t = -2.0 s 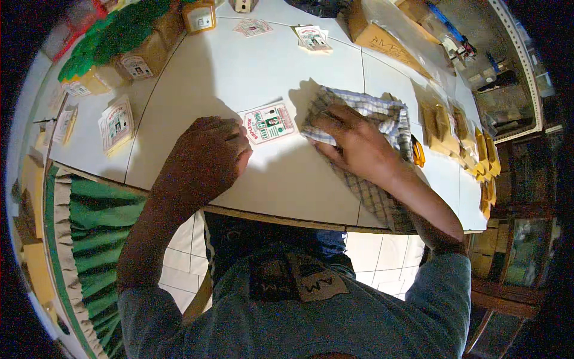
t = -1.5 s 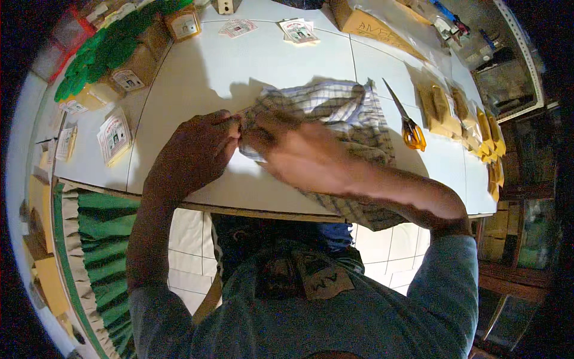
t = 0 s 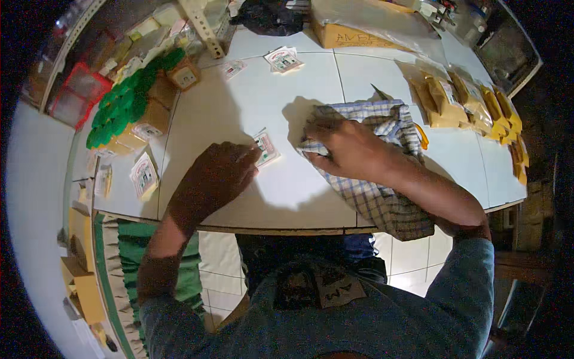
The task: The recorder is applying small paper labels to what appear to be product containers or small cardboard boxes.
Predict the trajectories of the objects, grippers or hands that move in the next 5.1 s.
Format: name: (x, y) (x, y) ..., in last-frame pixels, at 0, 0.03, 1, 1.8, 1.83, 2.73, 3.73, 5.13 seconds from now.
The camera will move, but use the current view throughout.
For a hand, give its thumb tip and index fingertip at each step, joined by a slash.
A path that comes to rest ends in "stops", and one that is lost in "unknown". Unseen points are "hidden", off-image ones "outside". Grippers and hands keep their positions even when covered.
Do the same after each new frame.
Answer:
checkered cloth: (377, 162) (377, 162) (378, 162) (373, 166) (373, 165) (382, 167) (350, 161) (361, 170)
printed paper label: (264, 150) (263, 150) (285, 62) stops
printed paper label: (143, 175) (143, 175) (143, 175) (146, 173) (145, 173) (209, 143) (283, 160) (293, 163)
left hand: (255, 174)/(252, 152) (255, 174)/(253, 152) (261, 41)/(254, 36) (141, 191)/(139, 177) (142, 192)/(140, 178) (194, 171)/(193, 158) (264, 195)/(280, 180) (264, 168)/(277, 152)
right hand: (315, 155)/(310, 133) (315, 156)/(309, 133) (312, 157)/(311, 137) (319, 154)/(313, 130) (319, 153)/(313, 130) (324, 140)/(324, 121) (314, 176)/(297, 155) (336, 186)/(317, 161)

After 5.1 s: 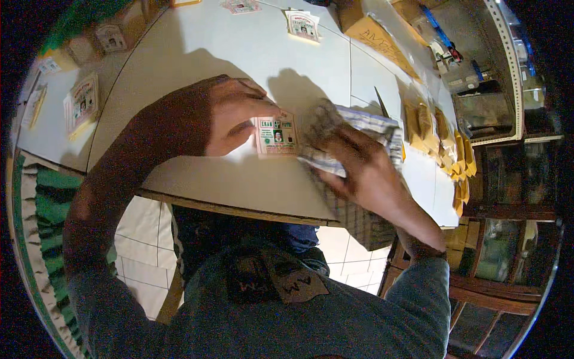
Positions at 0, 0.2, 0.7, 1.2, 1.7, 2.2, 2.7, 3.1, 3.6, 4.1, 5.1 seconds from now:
checkered cloth: (359, 166) (357, 166) (370, 177) (350, 165) (362, 169) (359, 174) (356, 176) (356, 175) (355, 176) (355, 178) (344, 159)
printed paper label: (276, 134) (275, 136) (289, 121) (274, 121) (315, 20) (304, 22) stops
printed paper label: (82, 105) (82, 105) (82, 105) (82, 105) (82, 105) (82, 105) (82, 105) (86, 99) (86, 99) (80, 101) (276, 146)
left hand: (243, 130)/(266, 116) (239, 130)/(270, 117) (259, 121)/(265, 113) (269, 105)/(265, 105) (285, 19)/(291, 6) outside (52, 125)/(52, 101) (76, 123)/(81, 107) (80, 126)/(83, 111) (67, 98)/(69, 94) (250, 189)/(260, 165)
right hand: (322, 174)/(316, 142) (314, 176)/(303, 148) (357, 172)/(362, 146) (319, 127)/(321, 98) (326, 147)/(325, 118) (318, 150)/(319, 123) (322, 145)/(325, 121) (324, 144)/(328, 120) (322, 145)/(326, 116) (324, 144)/(328, 120) (281, 134)/(273, 110)

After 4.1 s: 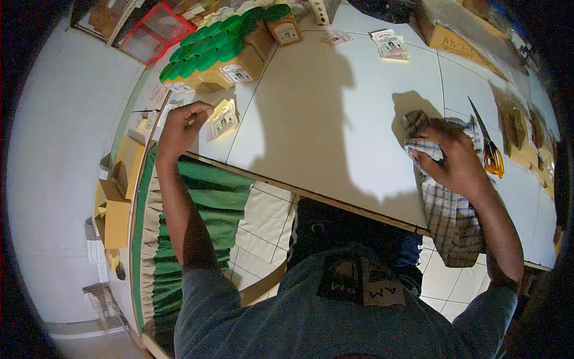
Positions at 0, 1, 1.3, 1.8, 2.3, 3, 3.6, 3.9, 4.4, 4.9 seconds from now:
checkered cloth: (448, 190) (436, 170) (439, 173) (445, 178) (426, 172) (455, 193) (466, 193) (462, 193) stops
printed paper label: (221, 115) (379, 157) (377, 157) (379, 155) (380, 155) (382, 155) (378, 123) (390, 45) stops
left hand: (208, 112)/(210, 109) (355, 191)/(365, 171) (354, 190)/(364, 172) (361, 156)/(369, 145) (349, 141)/(357, 137) (362, 151)/(365, 143) (376, 113)/(376, 103) (367, 19)/(368, 13) (226, 107)/(230, 97) (218, 134)/(221, 111)
right hand: (420, 155)/(422, 133) (382, 146)/(374, 126) (392, 163)/(385, 140) (403, 156)/(401, 131) (375, 175)/(368, 158) (427, 190)/(422, 165) (429, 153)/(431, 135) (426, 155)/(429, 135) (434, 155)/(436, 138) (434, 152)/(436, 138)

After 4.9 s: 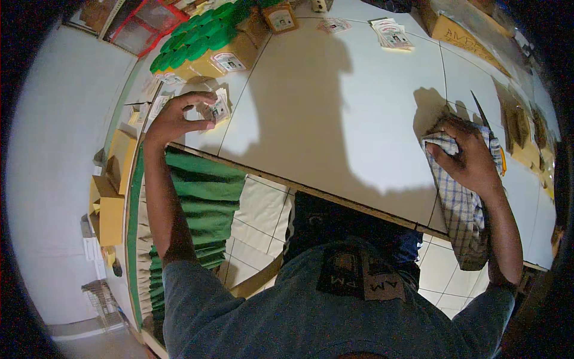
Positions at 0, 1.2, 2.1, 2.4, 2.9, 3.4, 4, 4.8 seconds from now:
checkered cloth: (462, 188) (465, 191) (450, 176) (447, 173) (458, 173) (464, 183) (471, 182) (474, 180)
printed paper label: (216, 108) (359, 121) (394, 141) (385, 134) (394, 147) (396, 148) (397, 143) (401, 89)
left hand: (210, 126)/(213, 102) (336, 136)/(353, 102) (360, 146)/(371, 132) (361, 149)/(374, 134) (362, 150)/(370, 140) (363, 151)/(372, 140) (373, 146)/(376, 138) (380, 90)/(379, 91)
right hand: (437, 147)/(440, 133) (438, 149)/(439, 133) (404, 174)/(402, 144) (399, 147)/(399, 122) (403, 147)/(401, 119) (406, 160)/(398, 124) (425, 158)/(427, 132) (443, 143)/(445, 121)

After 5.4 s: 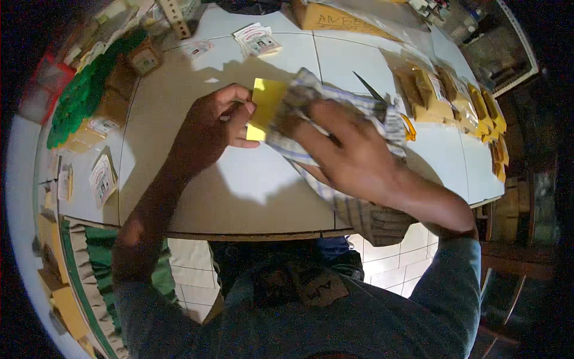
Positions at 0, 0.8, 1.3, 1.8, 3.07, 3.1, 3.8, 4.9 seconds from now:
checkered cloth: (350, 151) (347, 167) (351, 172) (352, 176) (344, 176) (343, 177) (350, 179) (324, 166)
printed paper label: (266, 109) (248, 78) (257, 33) (253, 41) stops
printed paper label: (103, 180) (103, 180) (103, 180) (103, 180) (98, 178) (98, 178) (159, 137) (251, 163)
left hand: (248, 104)/(251, 108) (216, 83)/(218, 76) (235, 36)/(243, 28) (114, 138)/(115, 126) (89, 172)/(86, 165) (89, 172)/(86, 165) (128, 140)/(132, 126) (238, 195)/(238, 180)
right hand: (302, 154)/(285, 122) (294, 191)/(278, 171) (290, 198)/(269, 172) (303, 199)/(285, 174) (299, 191)/(289, 165) (298, 191)/(287, 165) (306, 182)/(298, 159) (246, 155)/(238, 129)

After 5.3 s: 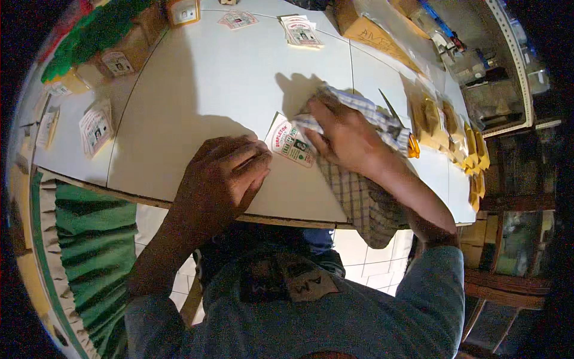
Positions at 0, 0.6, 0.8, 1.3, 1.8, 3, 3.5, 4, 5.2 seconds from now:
checkered cloth: (361, 162) (379, 170) (383, 175) (365, 160) (352, 167) (360, 183) (356, 185) (364, 184) (346, 162)
printed paper label: (292, 142) (291, 144) (298, 145) (276, 135) (269, 86) (298, 31) stops
printed paper label: (96, 127) (96, 127) (96, 127) (96, 127) (96, 127) (96, 127) (99, 127) (117, 102) (262, 155)
left hand: (259, 173)/(263, 157) (268, 162)/(269, 141) (267, 162)/(274, 142) (268, 107)/(265, 116) (247, 79)/(239, 81) (83, 111)/(77, 113) (90, 131)/(84, 127) (102, 107)/(95, 106) (261, 174)/(261, 161)
right hand: (303, 136)/(301, 108) (329, 142)/(331, 118) (335, 134)/(336, 112) (306, 155)/(305, 124) (296, 175)/(282, 147) (321, 214)/(315, 191) (320, 214)/(314, 187) (328, 210)/(322, 187) (299, 165)/(288, 134)

